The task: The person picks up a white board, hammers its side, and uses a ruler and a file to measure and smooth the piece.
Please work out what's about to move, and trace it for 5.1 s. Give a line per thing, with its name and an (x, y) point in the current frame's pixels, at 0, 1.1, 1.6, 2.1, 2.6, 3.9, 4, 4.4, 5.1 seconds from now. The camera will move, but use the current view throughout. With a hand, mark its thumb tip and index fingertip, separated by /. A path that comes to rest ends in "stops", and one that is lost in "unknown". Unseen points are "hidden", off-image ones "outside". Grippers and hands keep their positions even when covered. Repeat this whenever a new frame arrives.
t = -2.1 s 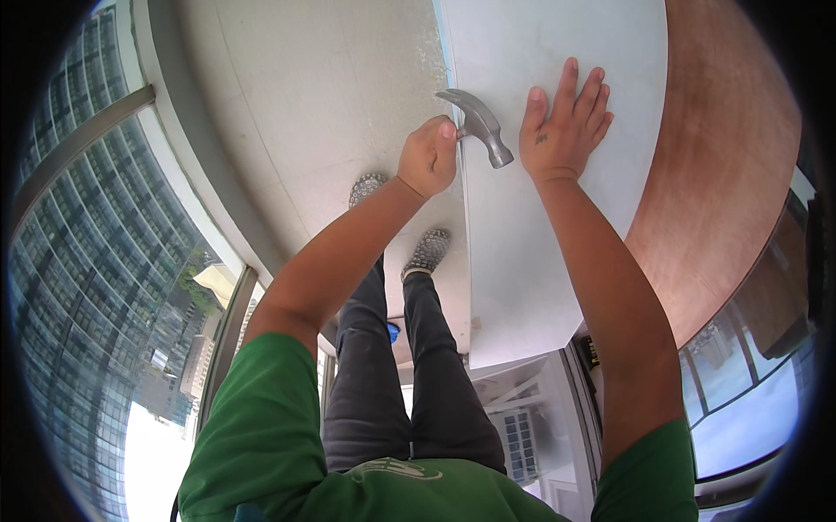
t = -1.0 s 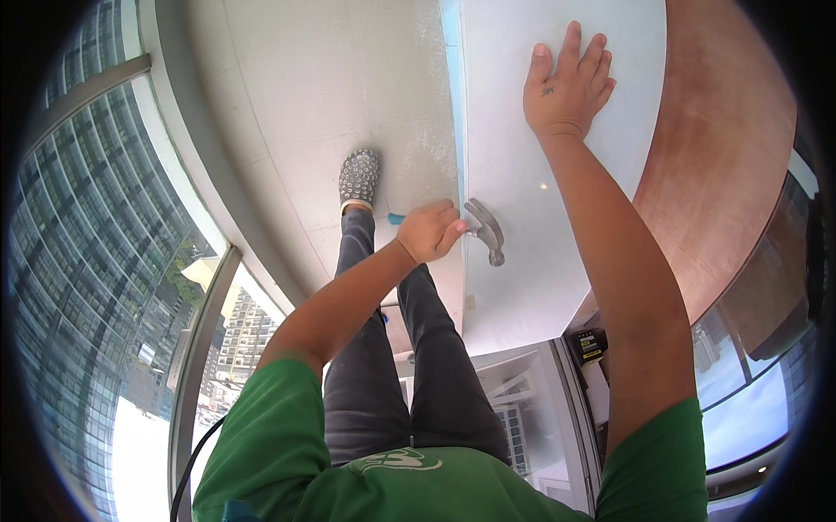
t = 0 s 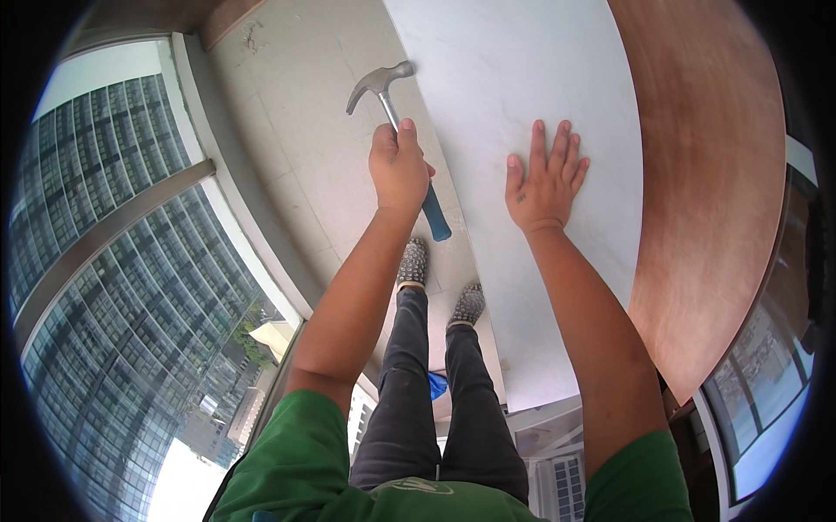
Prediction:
claw hammer with teal handle: (405, 146) (474, 176) (539, 243) (579, 291) (583, 297) stops
left hand: (403, 119)/(410, 138) (469, 108)/(469, 130) (561, 145)/(550, 163) (541, 294)/(515, 304) (354, 350)/(341, 338) (463, 411)/(453, 394) (525, 430)/(501, 428) unknown
right hand: (516, 158)/(540, 123) (519, 157)/(547, 124) (602, 195)/(575, 177) (577, 317)/(580, 296) (527, 393)/(518, 397) (437, 478)/(413, 469) (448, 479)/(427, 467) (457, 479)/(464, 471) (505, 467)/(502, 463)

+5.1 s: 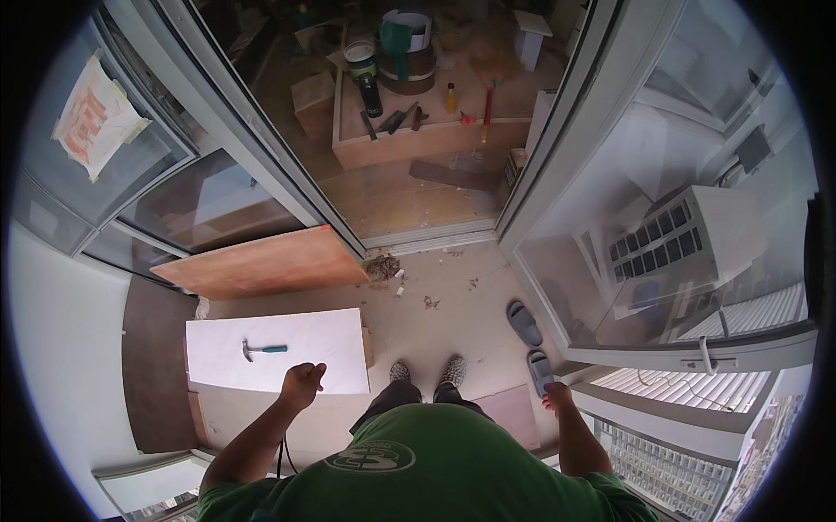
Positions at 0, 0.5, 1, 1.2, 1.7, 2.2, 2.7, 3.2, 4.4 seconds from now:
left hand: (323, 364)/(317, 383) (376, 306)/(372, 325) (426, 275)/(419, 262) (395, 307)/(384, 302) (396, 215)/(403, 224) (421, 235)/(429, 245) (422, 257)/(418, 276) (404, 240)/(400, 250) outside
right hand: (542, 387)/(541, 389) (537, 349)/(538, 353) (529, 280)/(531, 290) (516, 248)/(522, 255) (485, 181)/(490, 185) (476, 175)/(479, 179) (479, 171)/(481, 175) (486, 172)/(493, 175) (475, 182)/(478, 186)

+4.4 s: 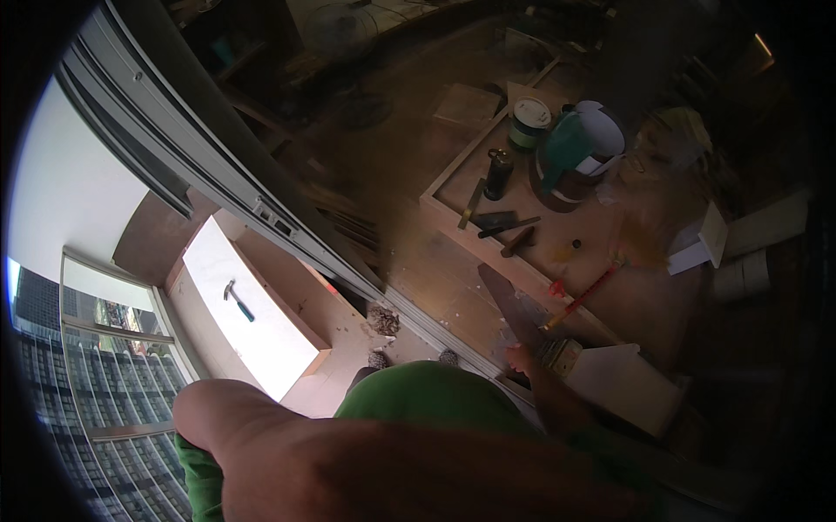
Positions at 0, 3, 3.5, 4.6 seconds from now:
steel ruler: (472, 204) (442, 373) (373, 418) (252, 412)
right hand: (510, 351)/(509, 355) (467, 370)/(467, 374) (397, 452)/(398, 453) (271, 429)/(276, 434)

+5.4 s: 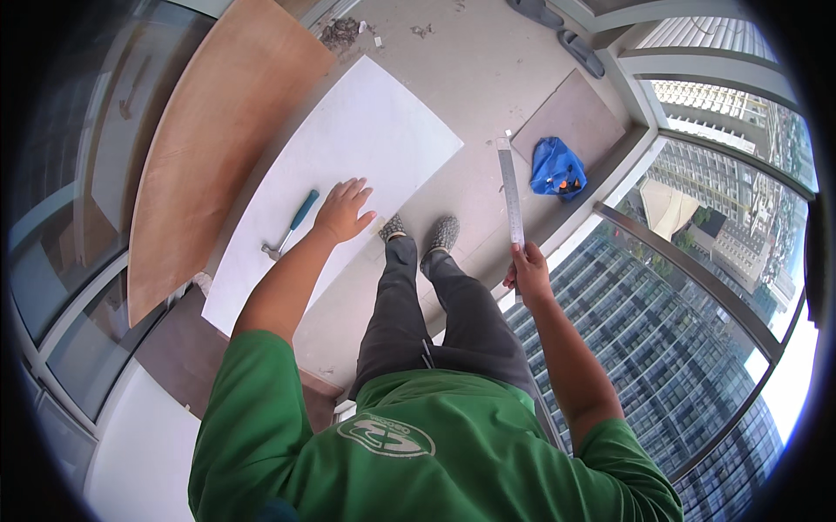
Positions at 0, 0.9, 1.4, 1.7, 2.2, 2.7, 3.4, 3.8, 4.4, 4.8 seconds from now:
steel ruler: (512, 206) (435, 159) (418, 192) (424, 187) (427, 188) (425, 205) (426, 201) (428, 198) (433, 186) (435, 192)
left hand: (370, 209)/(367, 186) (376, 157)/(371, 129) (378, 159)/(374, 131) (387, 170)/(386, 138) (384, 170)/(386, 139) (404, 205)/(412, 155) (407, 200)/(415, 157) (406, 197)/(412, 157) (400, 191)/(408, 155) (405, 189)/(421, 149)
right hand: (516, 241)/(510, 255) (450, 188)/(454, 202) (443, 204)/(457, 214) (441, 190)/(457, 189) (448, 188)/(433, 194) (436, 200)/(422, 205) (438, 195)/(428, 200) (437, 191)/(428, 196) (444, 180)/(433, 187) (467, 196)/(453, 200)

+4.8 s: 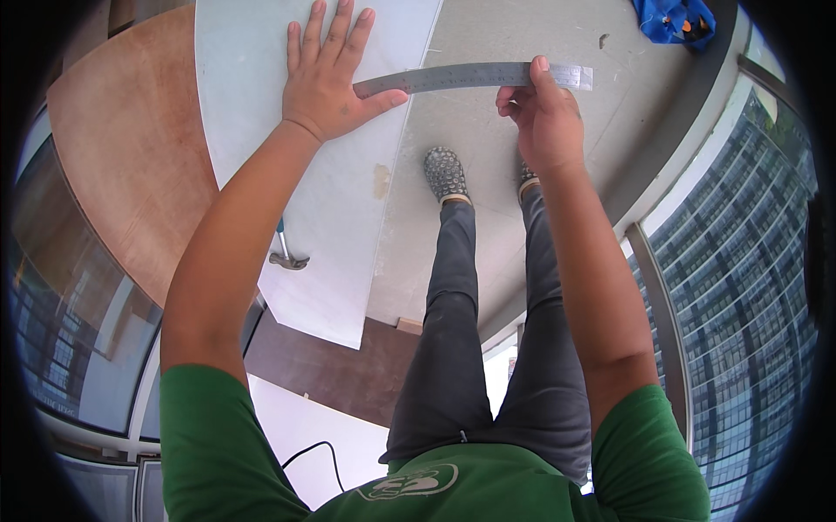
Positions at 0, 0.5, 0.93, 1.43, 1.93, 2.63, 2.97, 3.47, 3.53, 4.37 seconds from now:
steel ruler: (468, 74) (462, 74) (461, 54) (451, 23) (478, 24) outside outside outside stops
left hand: (404, 94)/(378, 10) (404, 94)/(378, 14) (392, 85)/(371, 18) (380, 74)/(371, 19) (411, 50)/outside (390, 34)/outside (376, 32)/outside (430, 2)/outside (431, 1)/outside outside
right hand: (538, 61)/(514, 78) (530, 50)/(510, 68) (515, 24)/(500, 44) outside/(484, 21) outside/(534, 17) outside outside outside outside outside

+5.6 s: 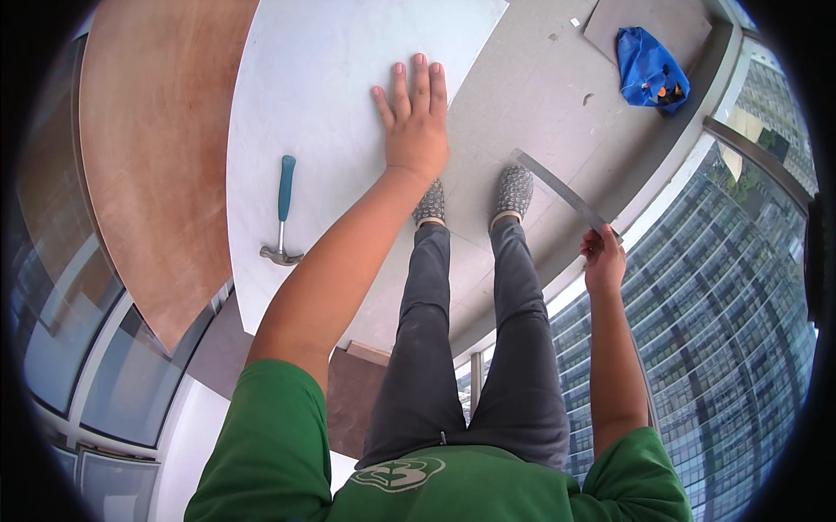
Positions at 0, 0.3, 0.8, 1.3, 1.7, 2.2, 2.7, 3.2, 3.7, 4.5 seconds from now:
steel ruler: (568, 194) (588, 194) (544, 158) (495, 125) (511, 128) (508, 126) (494, 127) (506, 117) (488, 117) (474, 125)
left hand: (427, 120)/(434, 65) (441, 140)/(449, 90) (420, 116)/(432, 70) (418, 120)/(438, 77) (427, 113)/(452, 70) (447, 98)/(470, 51) (440, 96)/(466, 55) (442, 95)/(466, 54) (440, 97)/(462, 60) (442, 98)/(452, 69)
right hand: (610, 225)/(596, 230) (624, 235)/(613, 236) (592, 249)/(575, 243) (545, 179)/(537, 173) (516, 149)/(525, 170) (506, 148)/(510, 170) (496, 144)/(495, 173) (510, 138)/(512, 164) (491, 146)/(490, 175) (475, 152)/(479, 176)

